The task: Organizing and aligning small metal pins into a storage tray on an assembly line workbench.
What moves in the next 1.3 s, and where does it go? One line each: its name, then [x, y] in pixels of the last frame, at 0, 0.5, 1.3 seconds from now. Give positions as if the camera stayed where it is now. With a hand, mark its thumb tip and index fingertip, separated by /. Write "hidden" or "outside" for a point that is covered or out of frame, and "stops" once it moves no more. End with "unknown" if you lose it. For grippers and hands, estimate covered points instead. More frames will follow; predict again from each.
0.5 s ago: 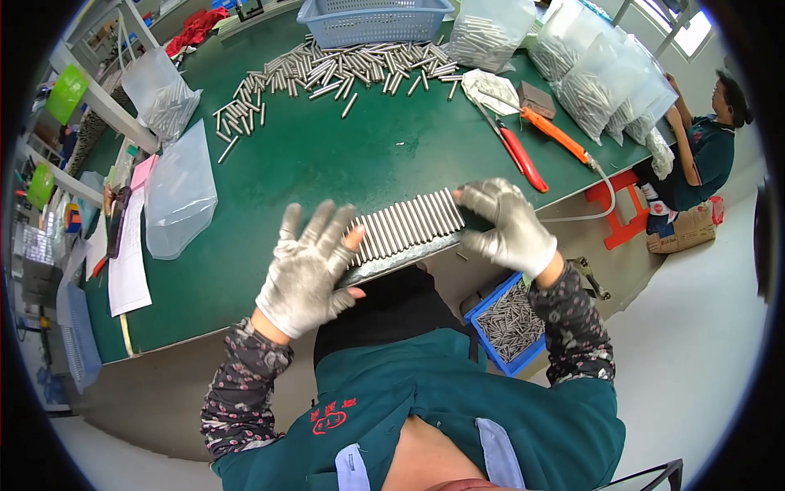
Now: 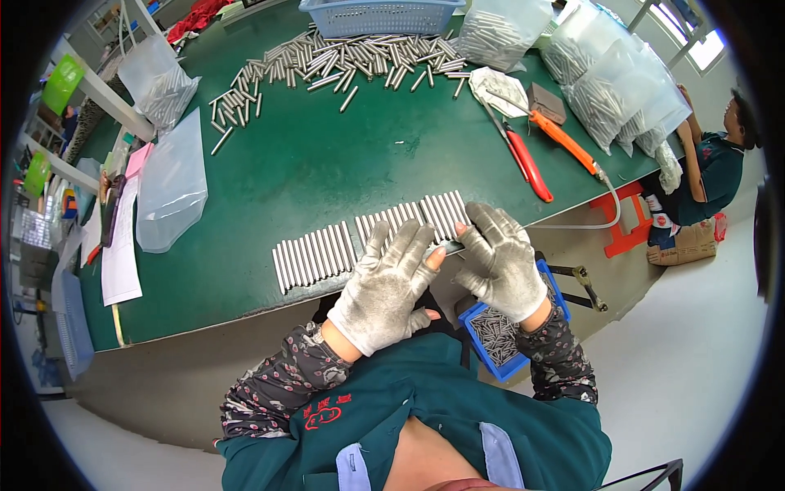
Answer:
left hand: [433, 319]/[440, 249] [440, 317]/[453, 249] [362, 302]/[326, 233]

